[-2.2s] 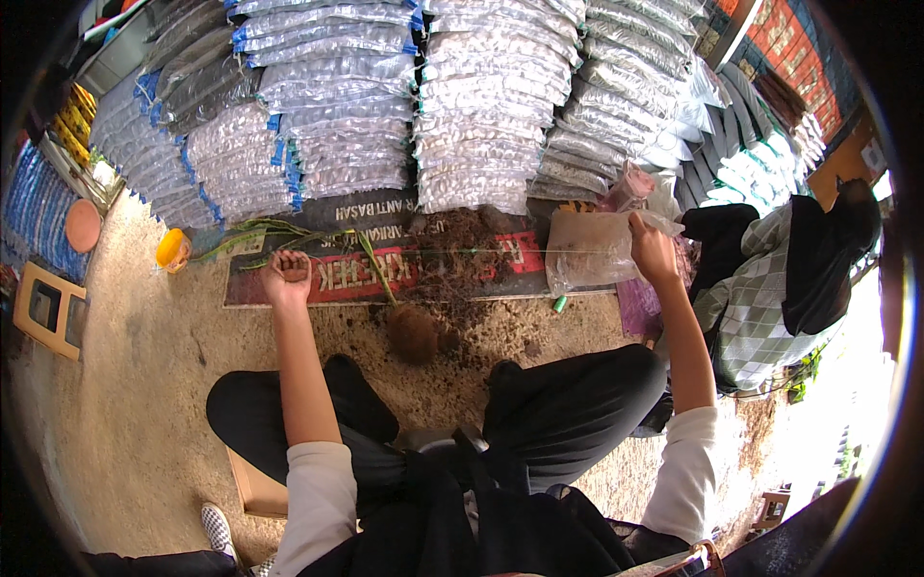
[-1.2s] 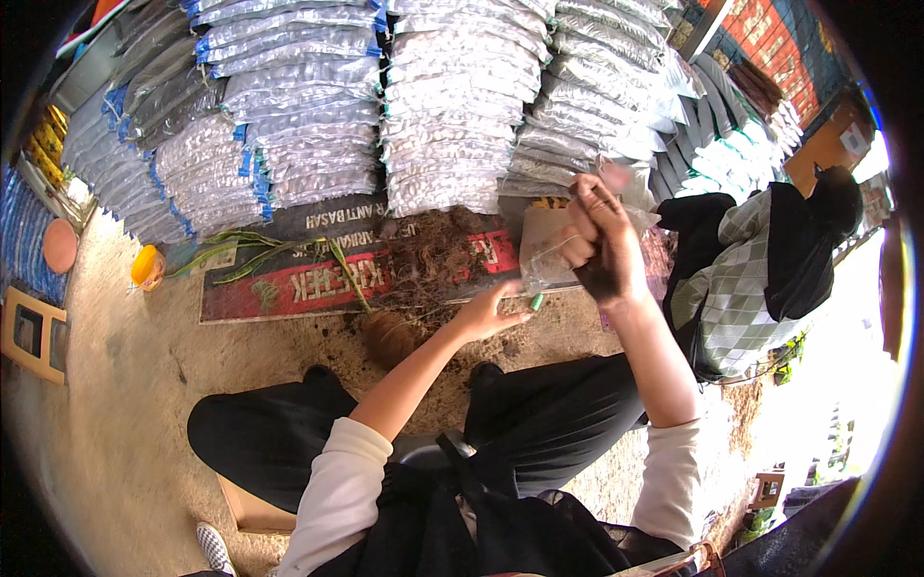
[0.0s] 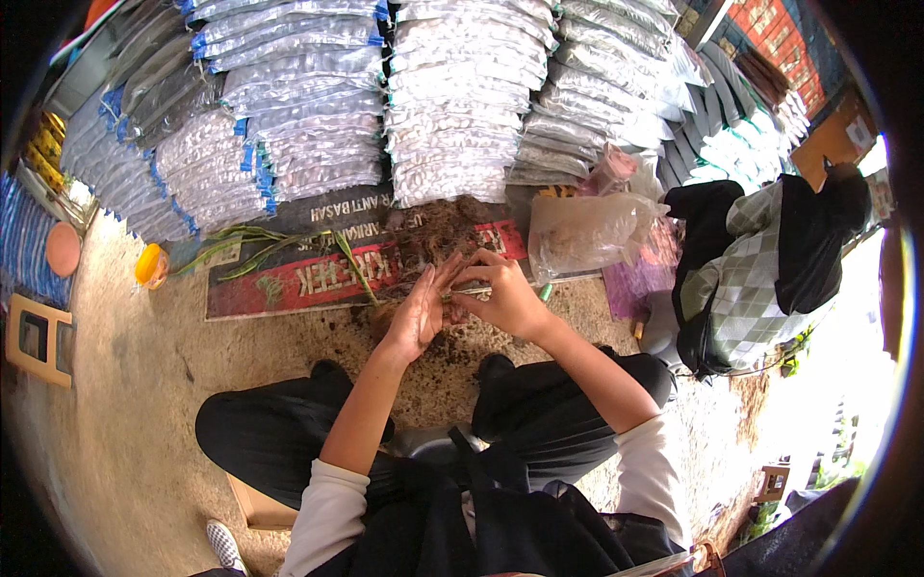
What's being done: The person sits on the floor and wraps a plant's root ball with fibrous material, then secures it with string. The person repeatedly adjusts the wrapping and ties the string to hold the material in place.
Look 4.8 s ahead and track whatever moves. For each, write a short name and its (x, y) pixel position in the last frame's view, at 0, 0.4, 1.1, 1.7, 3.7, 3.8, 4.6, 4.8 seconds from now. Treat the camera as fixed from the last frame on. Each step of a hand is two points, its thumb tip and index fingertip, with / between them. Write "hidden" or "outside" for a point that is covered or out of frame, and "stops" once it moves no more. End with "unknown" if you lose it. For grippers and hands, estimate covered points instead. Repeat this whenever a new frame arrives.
length of thin green string: (449, 290) (442, 291) (453, 291) (472, 298) (475, 273) (471, 273) (510, 285) (501, 273)
left hand: (431, 261)/(457, 255) (429, 267)/(454, 262) (424, 272)/(422, 266) (467, 303)/(462, 299) (379, 277)/(378, 276) (371, 275)/(370, 274) (505, 295)/(504, 288) (494, 281)/(494, 276)
right hand: (464, 297)/(460, 281) (457, 300)/(453, 287) (492, 282)/(487, 282) (480, 301)/(478, 297) (565, 267)/(564, 268) (565, 267)/(564, 268) (521, 287)/(519, 287) (516, 282)/(513, 275)

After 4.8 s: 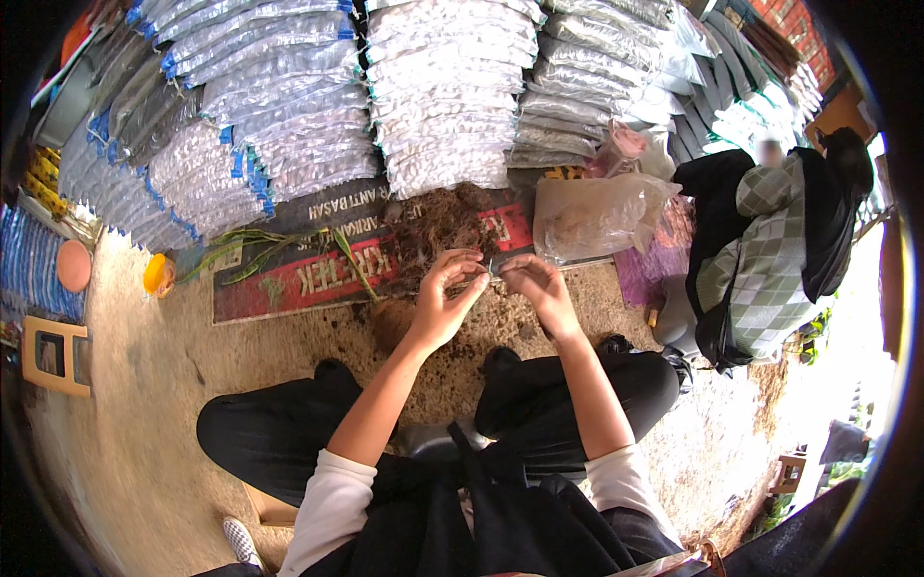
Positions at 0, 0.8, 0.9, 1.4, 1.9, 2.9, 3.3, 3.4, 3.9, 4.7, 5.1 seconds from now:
length of thin green string: (492, 270) (487, 278) (487, 279) (457, 249) (455, 249) (445, 286) (431, 291) (430, 291) (466, 288) stops
left hand: (484, 279)/(485, 274) (477, 277)/(473, 271) (476, 276)/(472, 270) (383, 246)/(384, 244) (320, 267)/(316, 264) (419, 301)/(414, 295) (411, 292)/(408, 282) (400, 287)/(396, 276) (419, 347)/(382, 311) (419, 321)/(383, 333) (430, 325)/(387, 323)
right hand: (508, 279)/(505, 271) (499, 284)/(497, 277) (499, 283)/(494, 276) (544, 260)/(537, 256) (608, 232)/(610, 221) (485, 260)/(482, 238) (443, 297)/(443, 296) (450, 294)/(451, 293) (473, 285)/(473, 284) stops

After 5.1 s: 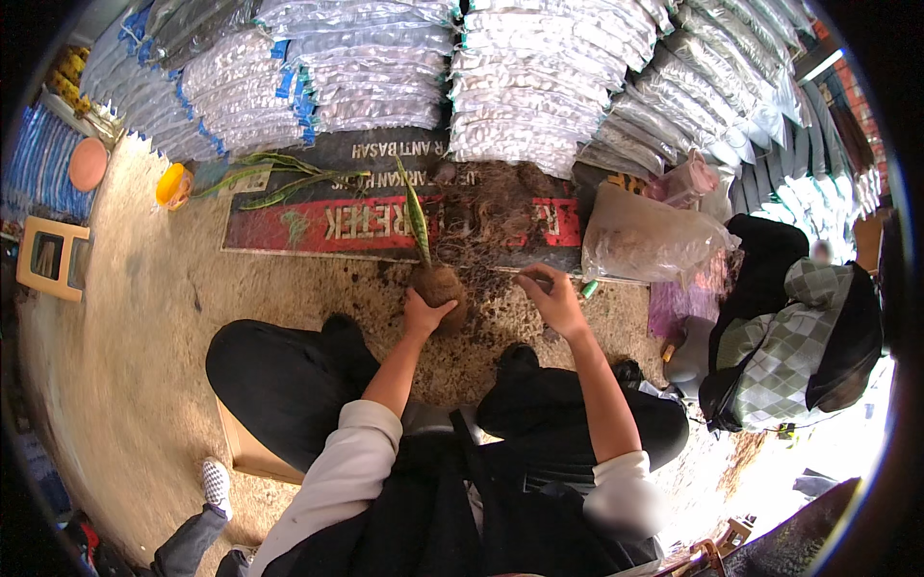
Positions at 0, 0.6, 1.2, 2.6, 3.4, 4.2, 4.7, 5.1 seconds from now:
snake plant with fibre-wrapped root ball: (436, 296) (449, 283) (464, 241) (457, 279) (440, 259) (426, 259) (456, 275) (480, 289)
length of thin green string: (513, 280) (551, 245) (497, 321) (490, 221) (456, 232) (433, 289) (487, 276) (501, 277)
left hand: (456, 302)/(410, 287) (450, 275)/(419, 268) (462, 242)/(446, 218) (450, 291)/(432, 239) (433, 268)/(425, 239) (439, 257)/(431, 248) (467, 286)/(459, 253) (481, 307)/(474, 262)
right hand: (521, 277)/(521, 276) (565, 245)/(562, 248) (531, 355)/(529, 345) (548, 181)/(549, 170) (465, 282)/(458, 277) (434, 379)/(423, 367) (531, 282)/(508, 260) (542, 247)/(532, 233)

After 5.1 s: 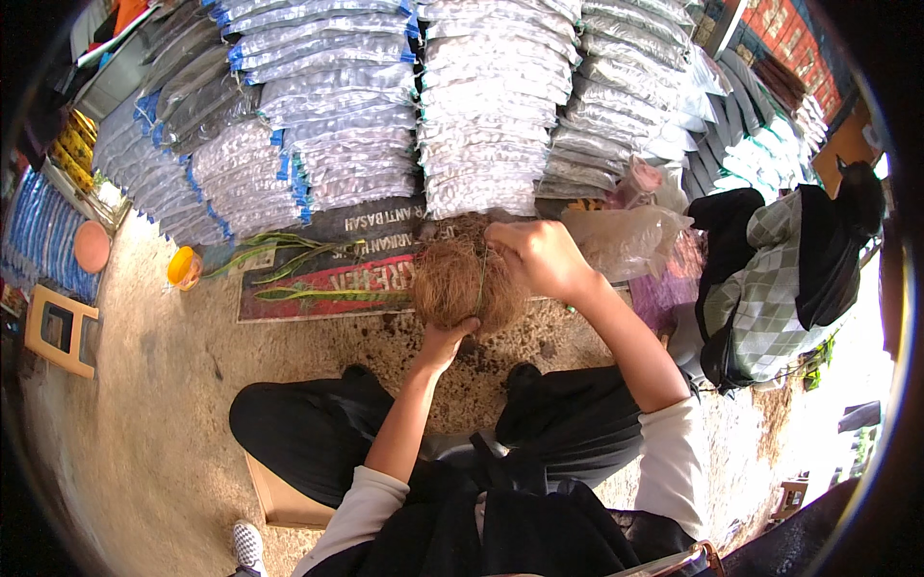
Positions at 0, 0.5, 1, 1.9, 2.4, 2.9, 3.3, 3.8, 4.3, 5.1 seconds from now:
snake plant with fibre-wrapped root ball: (468, 286) (468, 286) (454, 276) (423, 276) (458, 287) (466, 292) (449, 278) (442, 276) (455, 284) (463, 295)
length of thin green string: (482, 278) (476, 281) (452, 275) (431, 285) (478, 265) (472, 284) (452, 278) (453, 277) (482, 289) (479, 298)
left hand: (476, 316)/(463, 288) (458, 319)/(456, 297) (442, 301)/(438, 285) (426, 292)/(415, 287) (460, 320)/(450, 287) (451, 330)/(449, 301) (445, 303)/(436, 286) (450, 299)/(441, 299) (467, 313)/(457, 290) (460, 325)/(453, 316)
right hand: (507, 250)/(497, 241) (495, 249)/(490, 242) (469, 298)/(465, 291) (499, 336)/(474, 318) (523, 205)/(510, 195) (506, 243)/(502, 231) (458, 326)/(455, 329) (469, 356)/(460, 347) (513, 293)/(501, 282) (501, 275)/(500, 271)

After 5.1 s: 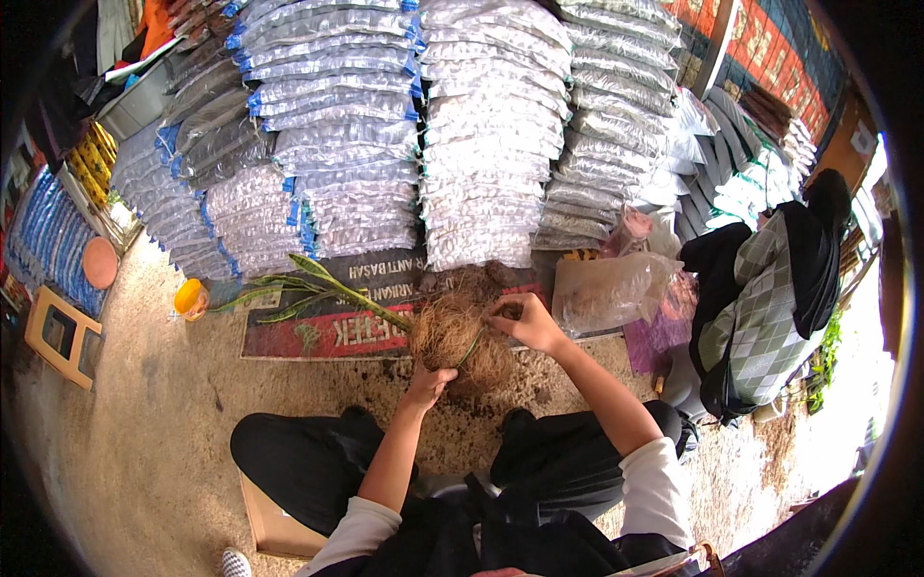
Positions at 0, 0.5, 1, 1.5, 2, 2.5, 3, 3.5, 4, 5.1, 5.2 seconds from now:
snake plant with fibre-wrapped root ball: (459, 340) (457, 336) (467, 341) (441, 359) (450, 388) (445, 392) stops
tangle of thin green string: (308, 335) (308, 335) (308, 335) (308, 335) (308, 335) (308, 335) (308, 335) (301, 329) (307, 331) (268, 319) (270, 319)
left hand: (456, 369)/(449, 360) (463, 353)/(446, 336) (462, 361)/(449, 337) (417, 366)/(387, 350) (404, 390)/(376, 377) (333, 358)/(338, 363) (337, 335)/(329, 329) (329, 331)/(320, 328) (335, 337)/(333, 330) (191, 188)/(187, 189) (192, 188)/(189, 188)
right hand: (495, 322)/(494, 318) (497, 322)/(508, 293) (473, 357)/(477, 330) (439, 361)/(460, 352) (443, 397)/(466, 372) (432, 363)/(447, 344) (412, 354)/(418, 341) (411, 355)/(413, 341) (421, 358)/(422, 345) (389, 365)/(378, 342) (390, 366)/(380, 344)

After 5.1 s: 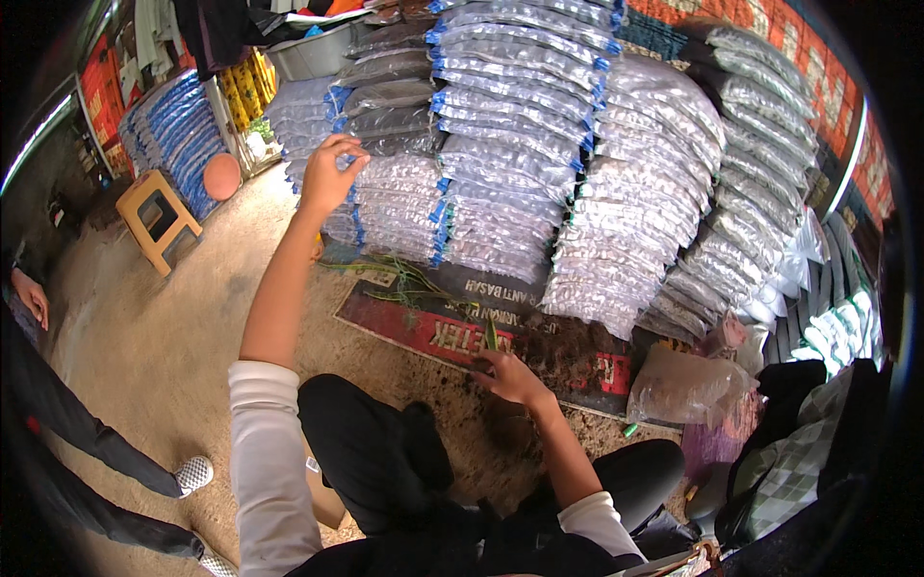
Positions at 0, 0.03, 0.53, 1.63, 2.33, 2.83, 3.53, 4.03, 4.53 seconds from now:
tangle of thin green string: (393, 296) (395, 296) (435, 290) (438, 288) (440, 290) (436, 292) (445, 295) (426, 300) (403, 316)
left hand: (364, 154)/(359, 153) (366, 155)/(362, 153) (449, 223)/(447, 220) (432, 257)/(435, 256) (434, 260)/(436, 259) (431, 256)/(433, 258) (446, 274)/(445, 270) (413, 247)/(420, 252) (366, 239)/(358, 256)
right hand: (479, 378)/(478, 355) (480, 379)/(479, 356) (463, 262)/(467, 251) (442, 266)/(445, 258) (452, 263)/(452, 258) (452, 269)/(455, 263) (452, 269)/(454, 264) (483, 244)/(478, 243) (523, 229)/(519, 227)

